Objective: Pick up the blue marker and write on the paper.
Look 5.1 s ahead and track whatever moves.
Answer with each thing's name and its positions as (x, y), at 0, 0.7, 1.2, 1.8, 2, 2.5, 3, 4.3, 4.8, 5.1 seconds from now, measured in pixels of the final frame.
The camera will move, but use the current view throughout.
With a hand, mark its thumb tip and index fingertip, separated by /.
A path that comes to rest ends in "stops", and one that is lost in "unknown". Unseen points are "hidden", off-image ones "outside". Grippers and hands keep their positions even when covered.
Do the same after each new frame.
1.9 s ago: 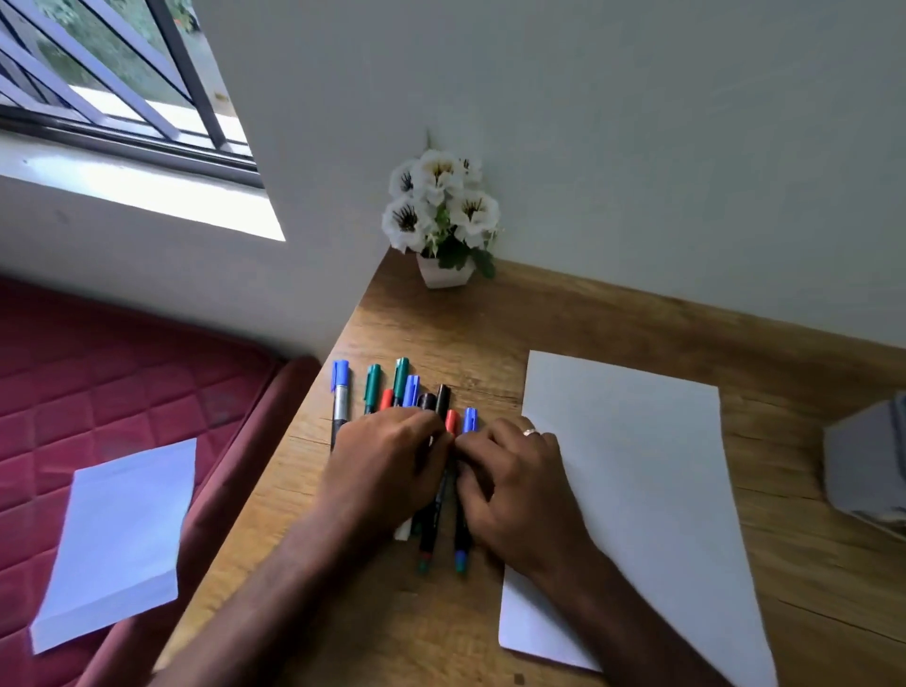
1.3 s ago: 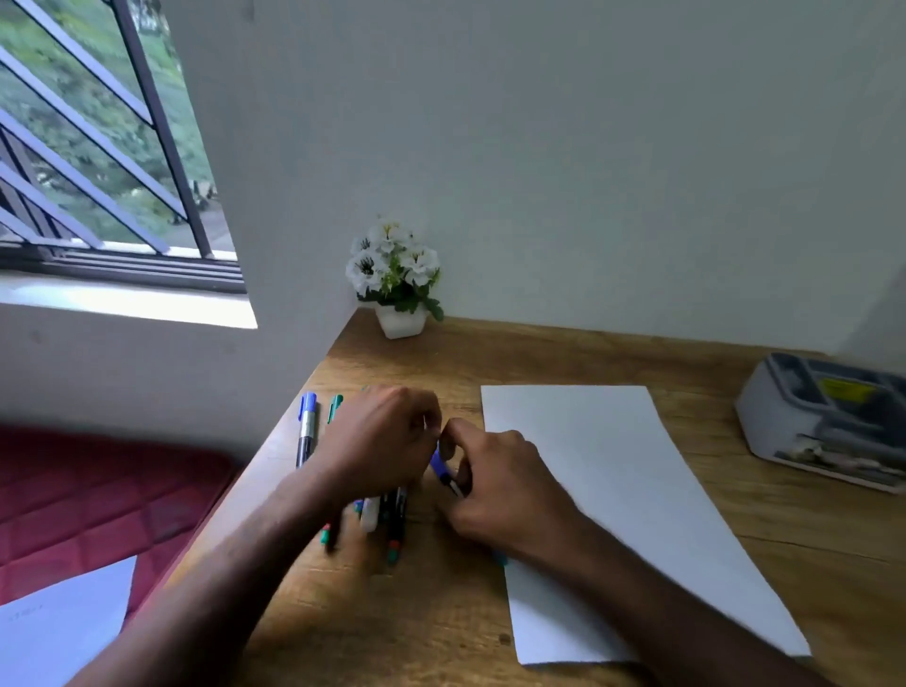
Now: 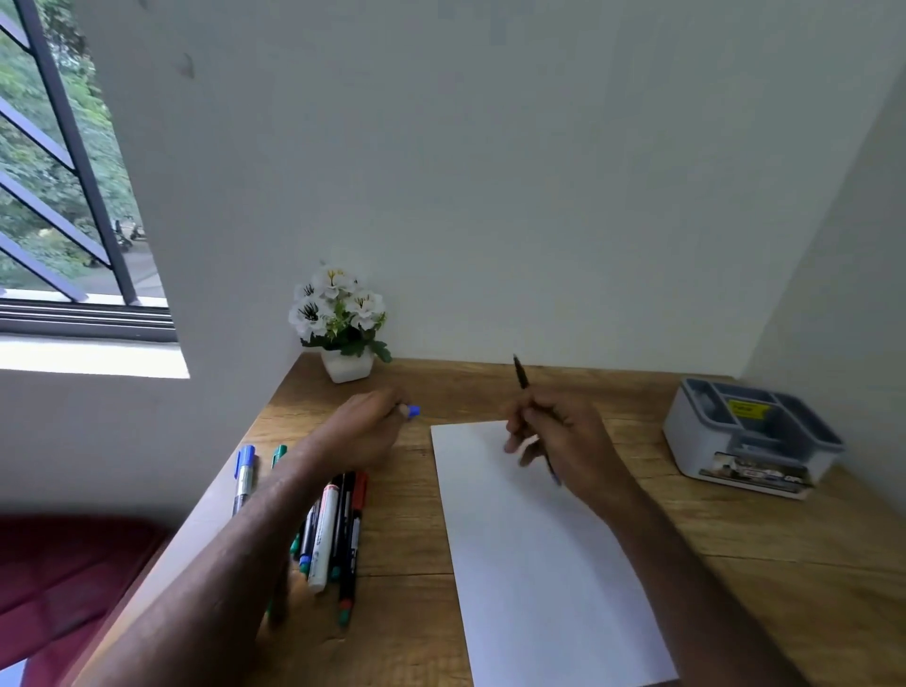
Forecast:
blue marker: (537, 421) (517, 530) (552, 484) (489, 471) (480, 482) (470, 462) stops
blue marker cap: (409, 412) (410, 431) (400, 431) (396, 431) (393, 432) stops
white sheet of paper: (545, 559) (586, 601) (570, 599) (574, 590) stops
left hand: (408, 404)/(395, 427) (435, 457)/(417, 444) (429, 480)/(411, 449) (427, 478)/(403, 451) (422, 481)/(402, 452) stops
right hand: (536, 414)/(508, 417) (465, 529)/(483, 518) (513, 483)/(531, 473) (437, 469)/(434, 468) (431, 486)/(437, 487) (424, 475)/(446, 485) (428, 478)/(444, 489) (425, 475)/(450, 485) stops

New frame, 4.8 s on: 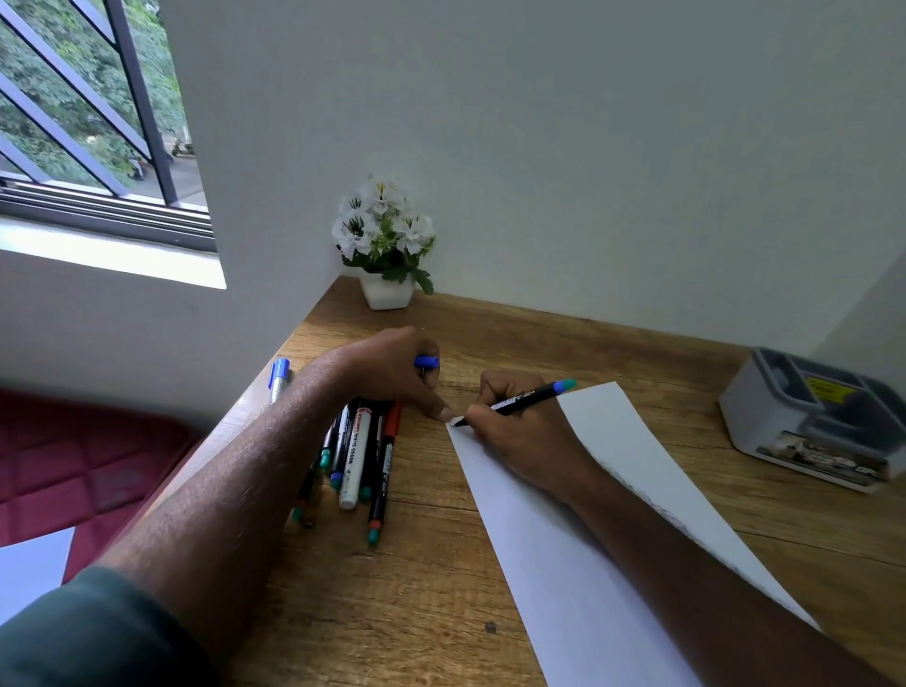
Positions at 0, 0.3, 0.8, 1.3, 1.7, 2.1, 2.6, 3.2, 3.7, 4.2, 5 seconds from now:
blue marker: (515, 402) (515, 402) (519, 401) (519, 400) (522, 399) (538, 395) (534, 397) (526, 400) (527, 398) (529, 397) (568, 378)
blue marker cap: (426, 363) (426, 363) (425, 364) (426, 363) (426, 363) (427, 363) (428, 363) (430, 363) (429, 364) (429, 363) (461, 332)
left hand: (451, 414)/(432, 387) (452, 414)/(433, 388) (452, 413)/(433, 387) (451, 414)/(432, 388) (452, 415)/(433, 388) (451, 415)/(433, 388) (450, 414)/(434, 388) (453, 413)/(436, 388) (452, 417)/(436, 389) (452, 417)/(434, 389) (452, 338)/(454, 358)
right hand: (462, 410)/(485, 425) (462, 408)/(485, 425) (465, 407)/(490, 421) (460, 404)/(493, 419) (472, 401)/(499, 418) (490, 397)/(512, 411) (484, 402)/(508, 420) (477, 404)/(496, 421) (478, 403)/(499, 419) (481, 401)/(507, 416) (525, 365)/(521, 374)

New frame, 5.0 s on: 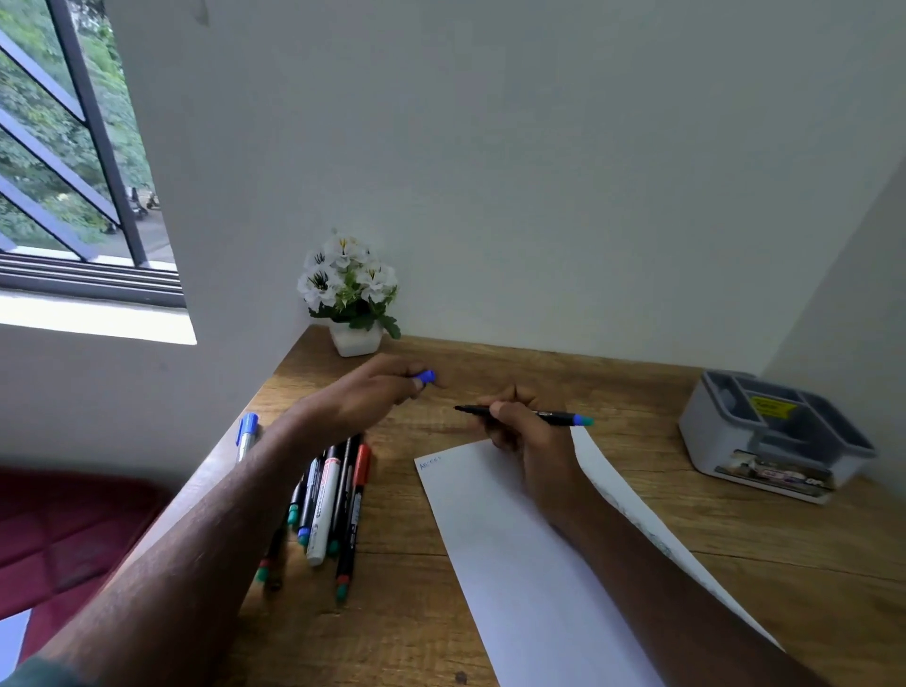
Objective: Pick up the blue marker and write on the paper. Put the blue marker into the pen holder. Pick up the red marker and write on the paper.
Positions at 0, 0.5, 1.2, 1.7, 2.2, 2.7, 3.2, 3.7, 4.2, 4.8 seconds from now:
blue marker: (525, 415) (534, 407) (501, 408) (588, 347) (820, 393) (755, 401) stops
blue marker cap: (423, 377) (442, 395) (451, 407) (568, 405) (903, 390) (775, 382) stops
red marker: (353, 518) (353, 518) (353, 518) (353, 518) (353, 518) (353, 518) (351, 535) (350, 551) (393, 490) (522, 408)
red marker cap: (362, 465) (362, 465) (362, 465) (362, 465) (362, 465) (362, 465) (367, 460) (372, 456) (376, 451) (462, 401)
left hand: (416, 382)/(418, 402) (436, 399)/(448, 397) (447, 406)/(458, 409) (505, 408)/(500, 405) (651, 450)/(660, 440) (660, 455)/(671, 441) (561, 417)/(554, 422) (308, 441)/(298, 461) (367, 453)/(367, 440) (479, 413)/(494, 415)
right hand: (485, 404)/(483, 413) (506, 397)/(503, 404) (464, 404)/(465, 405) (579, 386)/(565, 383) (868, 397)/(869, 387) (771, 404)/(764, 385) (644, 407)/(625, 402) (341, 525)/(361, 500) (383, 498)/(392, 490) (487, 396)/(496, 414)

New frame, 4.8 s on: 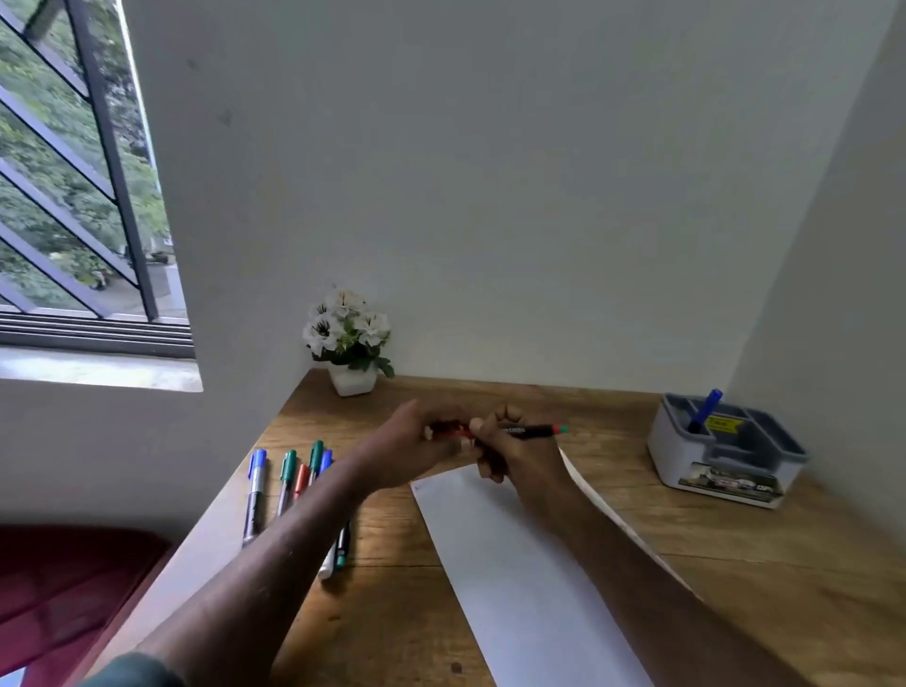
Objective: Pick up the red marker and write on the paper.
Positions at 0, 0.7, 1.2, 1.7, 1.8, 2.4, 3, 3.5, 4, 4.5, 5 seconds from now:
red marker: (503, 431) (497, 431) (506, 422) (512, 452) (510, 463) (492, 455) stops
red marker cap: (452, 429) (457, 434) (427, 414) (406, 448) stops
left hand: (466, 438)/(479, 439) (451, 432)/(445, 453) (421, 412)/(438, 413) (428, 486)/(405, 466) stops
right hand: (473, 423)/(481, 438) (470, 423)/(456, 425) (488, 415)/(473, 412) (493, 446)/(465, 453) (477, 462)/(464, 472) (455, 469)/(467, 477) (450, 476)/(464, 486) (449, 474)/(466, 484) (452, 473)/(465, 482) (453, 470)/(469, 482) (459, 468)/(477, 478)

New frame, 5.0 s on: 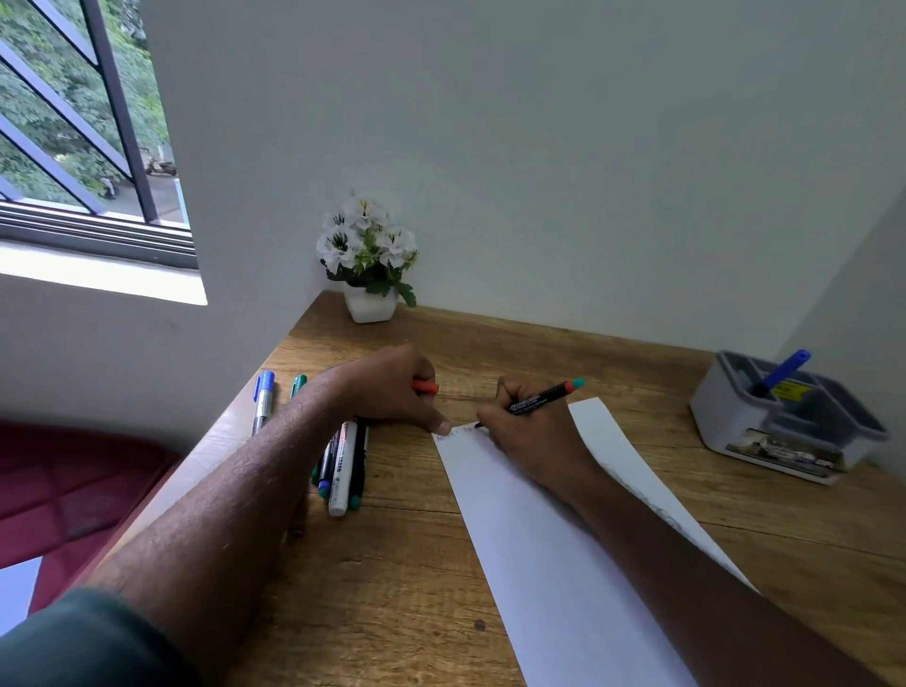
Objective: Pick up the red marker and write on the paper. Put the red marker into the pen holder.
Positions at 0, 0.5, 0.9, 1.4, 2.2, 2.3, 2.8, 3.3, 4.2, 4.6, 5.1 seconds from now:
red marker: (531, 402) (528, 402) (529, 400) (531, 400) (531, 399) (533, 397) (573, 387) (560, 383) (531, 371) (569, 321) (824, 301)
red marker cap: (425, 387) (424, 386) (424, 386) (425, 386) (424, 387) (424, 386) (436, 369) (472, 361) (484, 365) (515, 355) (665, 342)
left hand: (450, 429)/(419, 407) (448, 428)/(421, 409) (448, 428)/(421, 409) (448, 428)/(422, 409) (449, 429)/(421, 408) (449, 428)/(422, 409) (459, 398)/(442, 391) (463, 361)/(474, 360) (472, 365)/(481, 365) (504, 348)/(503, 346) (639, 367)/(628, 371)
right hand: (485, 411)/(507, 424) (481, 409)/(507, 423) (483, 410)/(508, 422) (485, 408)/(505, 421) (486, 409)/(506, 420) (488, 406)/(509, 417) (514, 372)/(522, 375) (527, 373)/(530, 377) (497, 359)/(508, 367) (544, 326)/(530, 336) (872, 292)/(837, 276)

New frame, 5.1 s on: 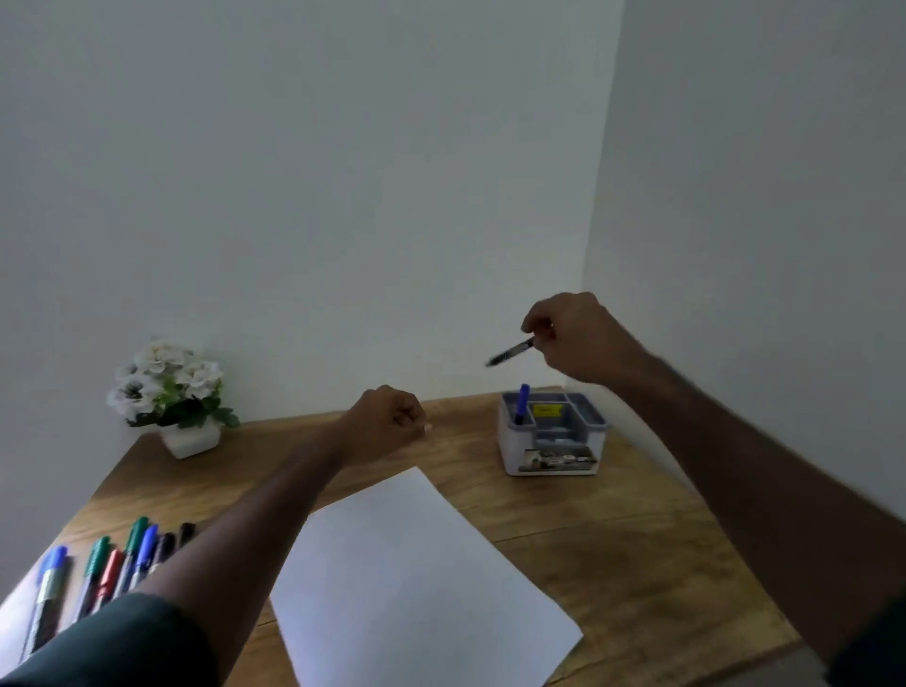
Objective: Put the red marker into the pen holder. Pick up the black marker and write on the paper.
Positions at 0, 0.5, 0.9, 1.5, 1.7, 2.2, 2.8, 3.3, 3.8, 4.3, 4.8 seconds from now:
red marker: (524, 347) (528, 376) (516, 406) stops
red marker cap: (432, 405) (532, 367) (516, 394) stops
black marker: (183, 543) (183, 543) (183, 543) (183, 543) (151, 598) (197, 541) (319, 474) (323, 480) (371, 471) (353, 480) (349, 482)
black marker cap: (187, 534) (187, 534) (187, 534) (187, 534) (184, 540) (199, 513) (287, 477) (279, 483) (265, 488) (258, 501) (263, 501)
left hand: (427, 428)/(419, 434) (451, 436)/(439, 442) (403, 430)/(398, 435) (149, 526)/(106, 549) (123, 555)/(82, 577) (160, 541)/(157, 516) (294, 484)/(313, 473) (287, 486)/(311, 476) (288, 506)/(275, 501) (290, 528)/(256, 515) (293, 528)/(265, 512)
right hand: (544, 336)/(526, 329) (535, 378)/(517, 373) (485, 348)/(476, 347) (179, 558)/(192, 556) (152, 585)/(182, 577) (193, 548)/(219, 539) (323, 467)/(320, 476) (328, 462)/(310, 476) (360, 454)/(328, 469) (326, 499)/(335, 506) (325, 500)/(334, 508)

